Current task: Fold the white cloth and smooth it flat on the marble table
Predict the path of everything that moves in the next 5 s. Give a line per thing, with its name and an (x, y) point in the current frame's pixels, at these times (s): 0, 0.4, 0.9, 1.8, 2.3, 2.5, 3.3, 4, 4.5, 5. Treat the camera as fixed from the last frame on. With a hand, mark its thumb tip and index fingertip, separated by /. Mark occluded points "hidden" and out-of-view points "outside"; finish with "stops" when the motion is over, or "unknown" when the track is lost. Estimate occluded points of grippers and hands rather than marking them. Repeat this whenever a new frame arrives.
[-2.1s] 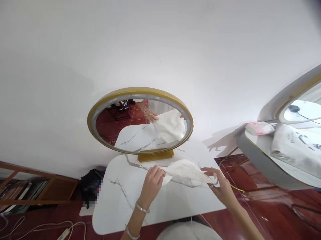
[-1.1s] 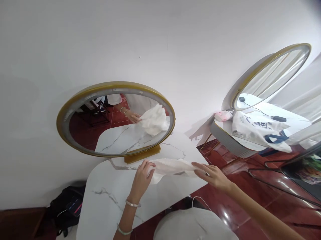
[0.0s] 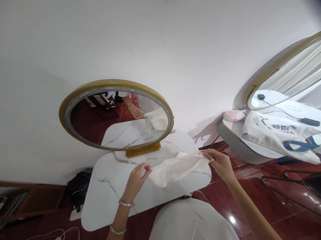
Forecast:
white cloth: (177, 169) (186, 163) (192, 161) (179, 167) (179, 172) (180, 171) (177, 156) (180, 160) (180, 153) (186, 173)
left hand: (151, 170)/(151, 169) (166, 182)/(167, 182) (147, 163)/(146, 165) (151, 148)/(150, 143) (165, 159)/(164, 151) (167, 151)/(161, 145) (173, 140)/(171, 135) (178, 154)/(174, 145) (184, 161)/(180, 151) (185, 177)/(181, 166)
right hand: (204, 154)/(202, 153) (210, 147)/(208, 146) (222, 144)/(219, 140) (199, 137)/(199, 132) (184, 155)/(183, 150) (176, 152)/(176, 145) (174, 140)/(174, 134) (184, 151)/(182, 143) (185, 151)/(184, 143) (191, 179)/(190, 165)

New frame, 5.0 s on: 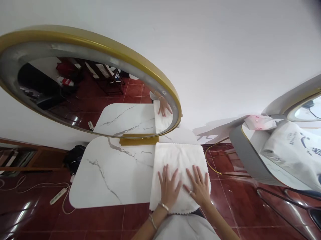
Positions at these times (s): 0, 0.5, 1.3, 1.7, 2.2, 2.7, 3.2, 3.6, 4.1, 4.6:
white cloth: (181, 177) (179, 173) (140, 172) (149, 171) (126, 174) (147, 171) (136, 174) (123, 175) (114, 164) (103, 167)
left hand: (178, 181)/(177, 168) (167, 152)/(162, 143) (132, 153)/(127, 145) (149, 153)/(147, 142) (124, 154)/(122, 144) (149, 188)/(145, 171) (135, 187)/(133, 174) (118, 163)/(117, 154) (110, 151)/(108, 143) (95, 157)/(92, 151)
right hand: (184, 184)/(187, 170) (182, 167)/(184, 156) (142, 162)/(144, 151) (156, 156)/(159, 146) (130, 155)/(134, 145) (151, 157)/(155, 147) (138, 182)/(139, 171) (132, 160)/(133, 150) (119, 151)/(122, 142) (104, 154)/(106, 146)

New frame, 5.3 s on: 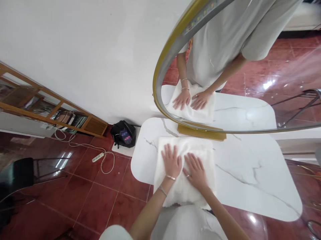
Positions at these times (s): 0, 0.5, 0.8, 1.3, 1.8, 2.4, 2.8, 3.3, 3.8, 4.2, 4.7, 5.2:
white cloth: (185, 171) (185, 169) (163, 166) (218, 182) (233, 185) (237, 187) (243, 192) (253, 198) (263, 183) (288, 184) outside outside
left hand: (179, 157)/(176, 146) (180, 153)/(179, 142) (154, 153)/(151, 144) (206, 162)/(203, 149) (220, 151)/(221, 145) (222, 153)/(221, 147) (227, 159)/(234, 156) (237, 166)/(246, 172) (218, 142)/(215, 143) (224, 156)/(214, 159) outside/(315, 50) unknown
right hand: (185, 168)/(186, 156) (185, 163)/(187, 152) (163, 162)/(161, 152) (223, 174)/(227, 163) (244, 168)/(250, 155) (232, 155)/(229, 145) (238, 160)/(235, 158) (263, 170)/(255, 170) outside/(317, 186) outside unknown

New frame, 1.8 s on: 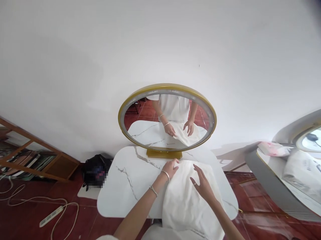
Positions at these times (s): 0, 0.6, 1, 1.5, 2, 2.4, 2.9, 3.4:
white cloth: (190, 197) (192, 197) (193, 198) (193, 197) (184, 176) (189, 171) (195, 142) (193, 122)
left hand: (177, 167)/(178, 163) (178, 169)/(179, 164) (179, 171)/(184, 169) (175, 171)/(182, 175) (154, 153)/(156, 155) (155, 160)/(154, 164) (159, 113)/(158, 115) (207, 108)/(208, 99)
right hand: (193, 177)/(193, 166) (185, 169)/(182, 161) (187, 171)/(185, 170) (201, 175)/(198, 177) (214, 171)/(217, 175) (225, 165)/(226, 166) (236, 117)/(238, 117) (212, 127)/(212, 122)

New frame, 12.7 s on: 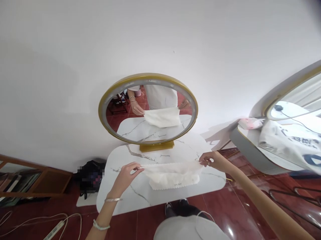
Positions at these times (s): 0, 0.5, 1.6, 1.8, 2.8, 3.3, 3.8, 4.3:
white cloth: (172, 175) (176, 174) (183, 169) (205, 168) (196, 164) (191, 167) (193, 166) (191, 159)
left hand: (143, 169)/(141, 172) (148, 166)/(145, 169) (153, 157)/(150, 160) (159, 159)/(154, 163) (172, 147)/(171, 142) (179, 150)/(175, 143) (179, 147)/(174, 142) (178, 140)/(175, 139)
right hand: (200, 161)/(200, 164) (204, 163)/(203, 165) (219, 164)/(217, 165) (240, 153)/(236, 154) (214, 141)/(212, 137) (193, 152)/(192, 145) (182, 150)/(179, 143) (185, 140)/(185, 135)

